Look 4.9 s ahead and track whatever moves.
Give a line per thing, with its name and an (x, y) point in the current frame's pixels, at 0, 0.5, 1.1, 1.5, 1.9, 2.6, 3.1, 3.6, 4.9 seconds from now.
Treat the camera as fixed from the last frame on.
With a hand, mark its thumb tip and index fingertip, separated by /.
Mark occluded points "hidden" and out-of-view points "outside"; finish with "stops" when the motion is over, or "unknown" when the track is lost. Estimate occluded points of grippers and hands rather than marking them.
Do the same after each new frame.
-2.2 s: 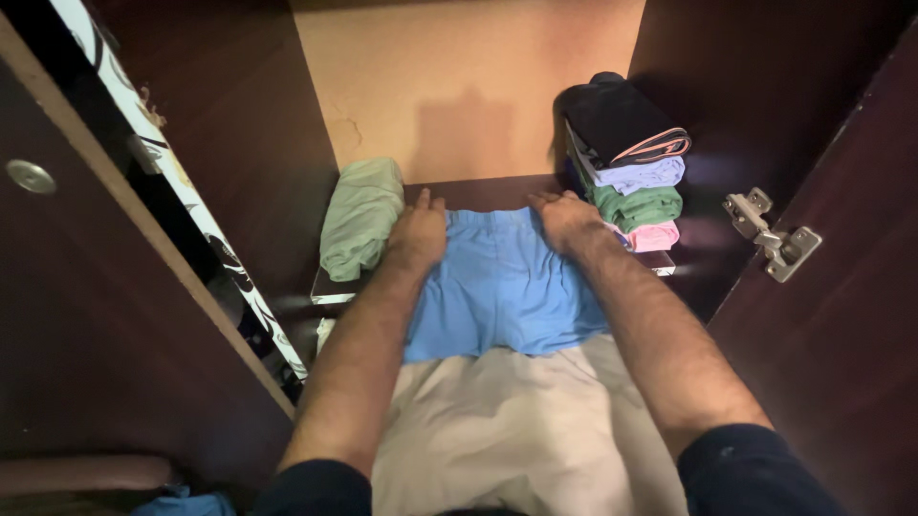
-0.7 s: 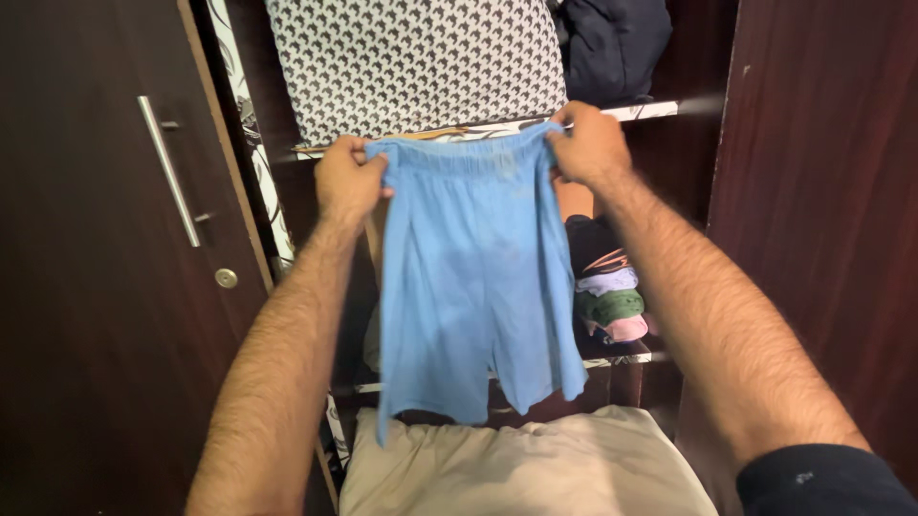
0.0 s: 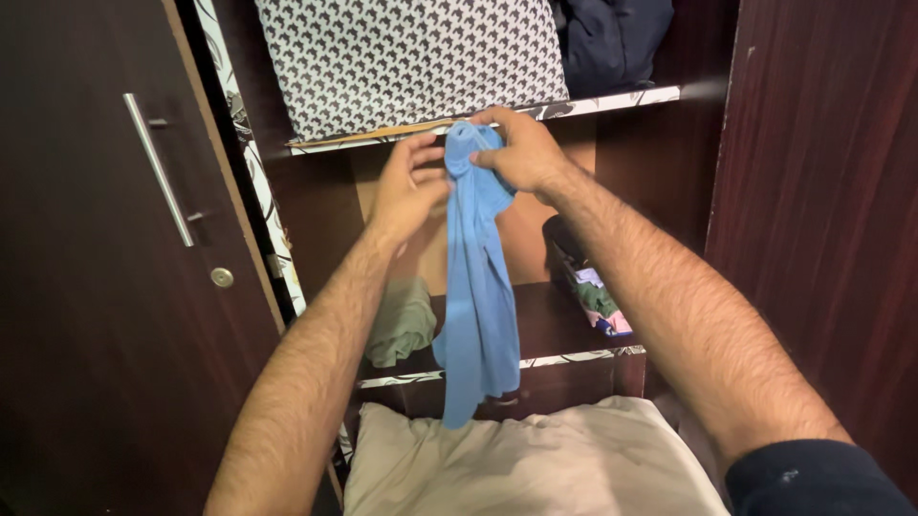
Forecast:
light blue shorts: (476, 280) (464, 257) (456, 271) (412, 286) (232, 374) outside outside outside outside
left hand: (454, 183)/(437, 139) (444, 249)/(449, 245) (426, 208)/(429, 205) (375, 287)/(381, 201) (261, 391)/(235, 270) outside outside outside outside
right hand: (473, 162)/(475, 127) (522, 163)/(500, 133) (451, 287)/(445, 219) (428, 297)/(406, 256) (281, 360)/(243, 321) outside outside outside outside

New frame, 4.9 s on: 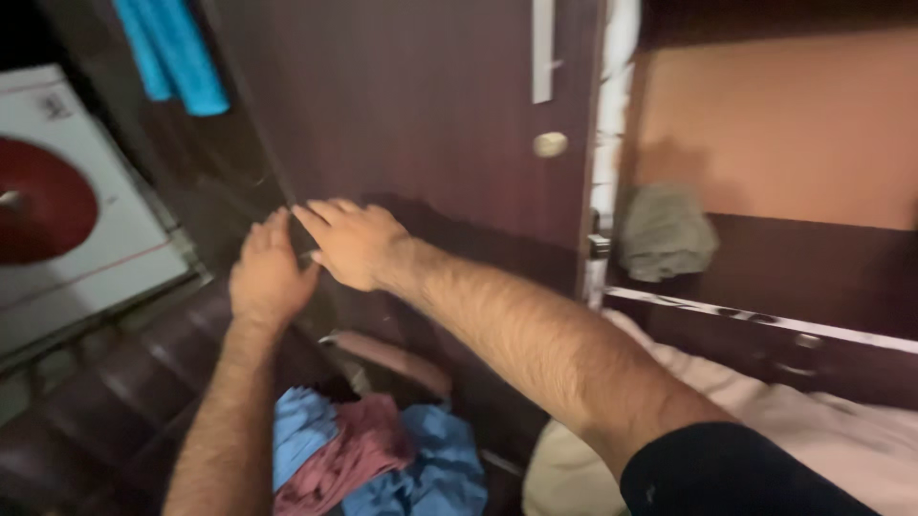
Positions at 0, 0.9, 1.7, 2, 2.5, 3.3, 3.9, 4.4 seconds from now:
olive green cargo shorts: (667, 232) (667, 232) (667, 239) (675, 234) (778, 265) (767, 260) (783, 251) (783, 260)
left hand: (323, 262)/(283, 210) (795, 171)/(801, 83) (699, 256)/(668, 208) (714, 259)/(678, 208) (794, 244)/(752, 220) (739, 258)/(723, 230) (748, 259)/(740, 241) (785, 282)/(776, 255)
right hand: (318, 258)/(302, 205) (823, 124)/(872, 36) (701, 261)/(711, 237) (703, 264)/(710, 240) (836, 250)/(843, 243) (821, 251)/(811, 243) (832, 251)/(815, 237) (811, 239)/(793, 225)

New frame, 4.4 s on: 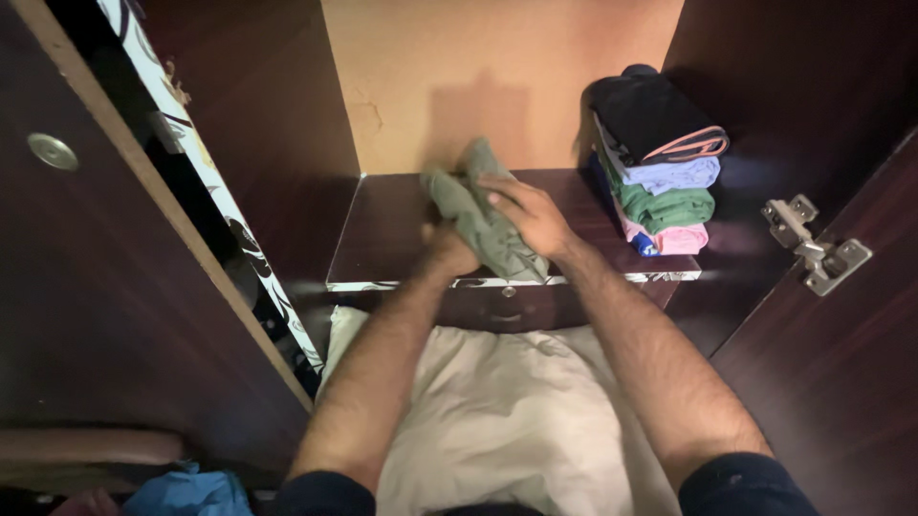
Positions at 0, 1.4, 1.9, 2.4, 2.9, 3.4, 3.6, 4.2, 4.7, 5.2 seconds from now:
olive green cargo shorts: (485, 218) (479, 216) (489, 221) (503, 213) (513, 206) (493, 206) (488, 204) (480, 211) (479, 221) (472, 272)
left hand: (497, 234)/(487, 207) (408, 226)/(410, 197) (408, 228)/(408, 198) (422, 227)/(419, 208) (542, 267)/(538, 229) (399, 190)/(391, 174) (377, 195)/(338, 172) (442, 230)/(398, 219) (412, 241)/(427, 210) (478, 252)/(468, 217)
right hand: (495, 197)/(482, 182) (564, 215)/(550, 187) (493, 220)/(506, 191) (541, 230)/(546, 192) (547, 229)/(550, 192) (539, 225)/(554, 190) (539, 227)/(554, 190) (490, 242)/(499, 205) (478, 251)/(503, 220) (480, 252)/(515, 234)

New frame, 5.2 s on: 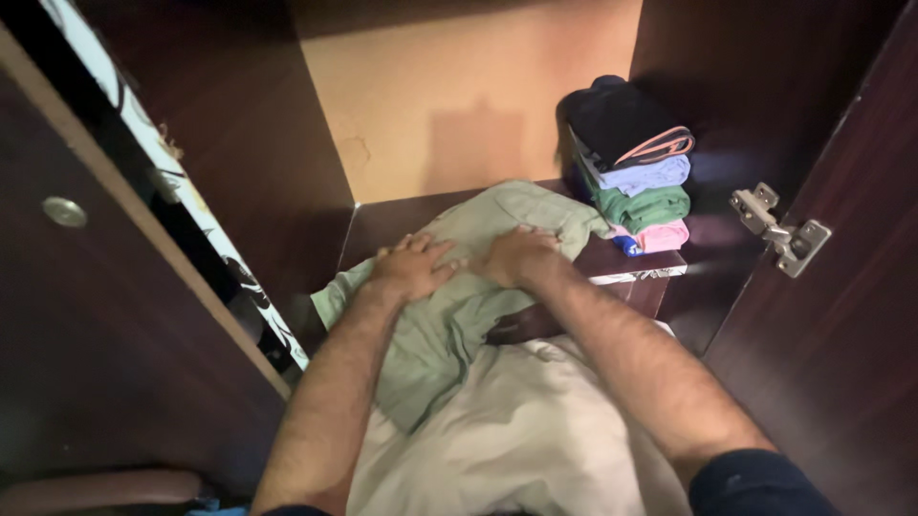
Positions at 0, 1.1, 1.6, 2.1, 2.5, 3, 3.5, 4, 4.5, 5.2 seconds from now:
olive green cargo shorts: (456, 287) (445, 306) (441, 305) (441, 303) (441, 309) (436, 312) (459, 278) (463, 283) (468, 294) (466, 295)
left hand: (459, 267)/(448, 235) (415, 259)/(399, 244) (405, 255)/(372, 226) (393, 251)/(379, 230) (411, 276)/(406, 233) (401, 259)/(403, 249) (391, 263)/(395, 242) (442, 257)/(416, 232) (408, 261)/(398, 233) (439, 263)/(419, 231)
right hand: (461, 267)/(494, 247) (435, 289)/(449, 250) (420, 269)/(436, 226) (420, 267)/(435, 225) (405, 247)/(423, 232) (453, 220)/(458, 209) (549, 191)/(555, 176) (461, 228)/(498, 194) (499, 248)/(512, 211) (494, 247)/(511, 212)

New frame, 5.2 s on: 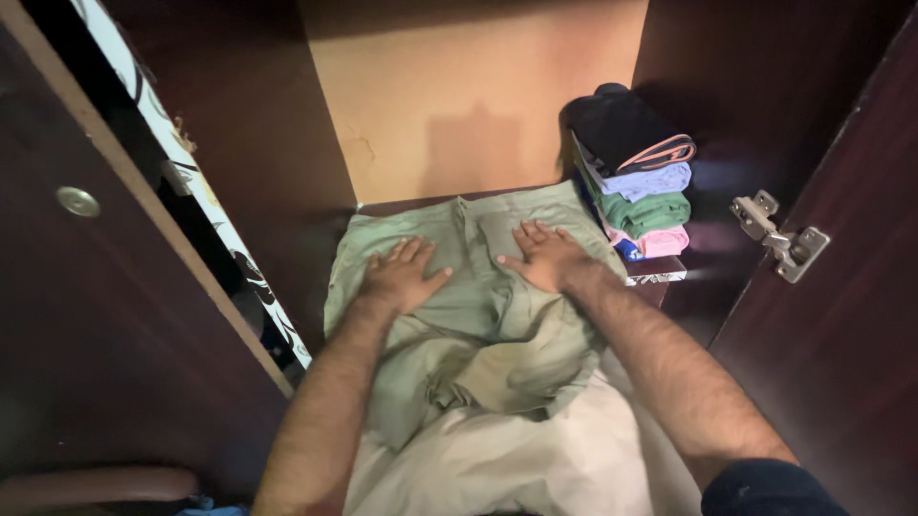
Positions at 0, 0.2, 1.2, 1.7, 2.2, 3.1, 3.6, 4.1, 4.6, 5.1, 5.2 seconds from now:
olive green cargo shorts: (473, 308) (473, 307) (468, 299) (467, 292) (467, 284) (473, 288) (471, 300) (476, 332) (475, 328) (475, 286) (474, 273)
left hand: (448, 274)/(428, 243) (432, 280)/(422, 246) (441, 263)/(426, 236) (444, 266)/(424, 260) (431, 279)/(427, 251) (446, 281)/(433, 252) (442, 270)/(426, 240) (420, 274)/(419, 261) (387, 258)/(387, 246) (368, 187)/(368, 175) (358, 162)/(364, 141)
right hand: (502, 261)/(520, 228) (510, 267)/(518, 231) (490, 253)/(499, 224) (489, 264)/(508, 254) (494, 264)/(501, 234) (496, 277)/(505, 240) (488, 263)/(501, 226) (505, 277)/(519, 251) (533, 228)/(533, 227) (541, 156)/(540, 148) (539, 135)/(544, 125)

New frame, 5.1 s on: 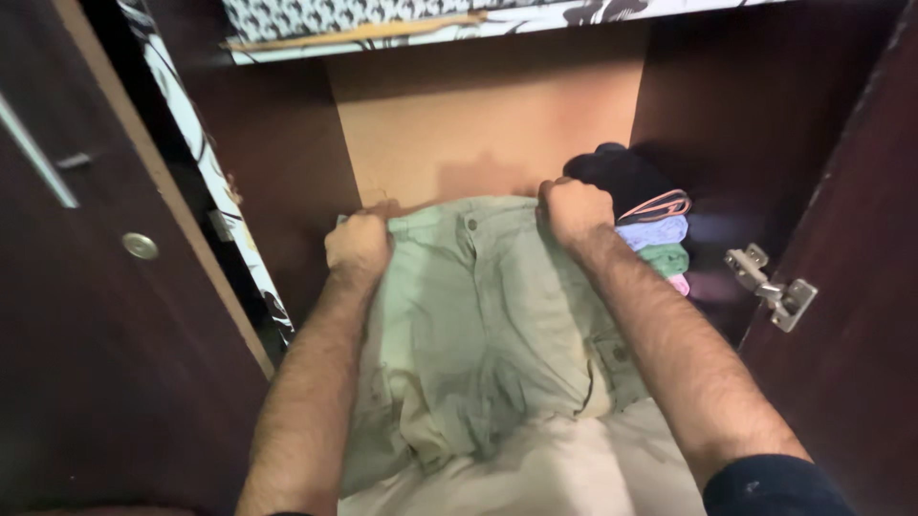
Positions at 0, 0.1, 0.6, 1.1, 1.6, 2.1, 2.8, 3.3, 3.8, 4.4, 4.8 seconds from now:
olive green cargo shorts: (485, 330) (484, 317) (505, 251) (520, 219) (549, 227) (507, 241) (521, 210) (480, 207) (454, 271) (472, 312) (478, 307)
left hand: (385, 234)/(385, 223) (378, 211)/(384, 193) (358, 97)/(340, 78) (352, 3)/outside outside outside (512, 211)/(511, 176) (443, 199)/(408, 180) (403, 245)/(399, 208) (464, 290)/(458, 303) (480, 304)/(465, 275)
right hand: (547, 207)/(546, 200) (545, 188)/(549, 179) (624, 75)/(640, 50) outside outside (558, 39)/outside (541, 40)/outside (522, 135)/(503, 81) (491, 221)/(464, 171) (480, 270)/(461, 261) (524, 301)/(494, 267)

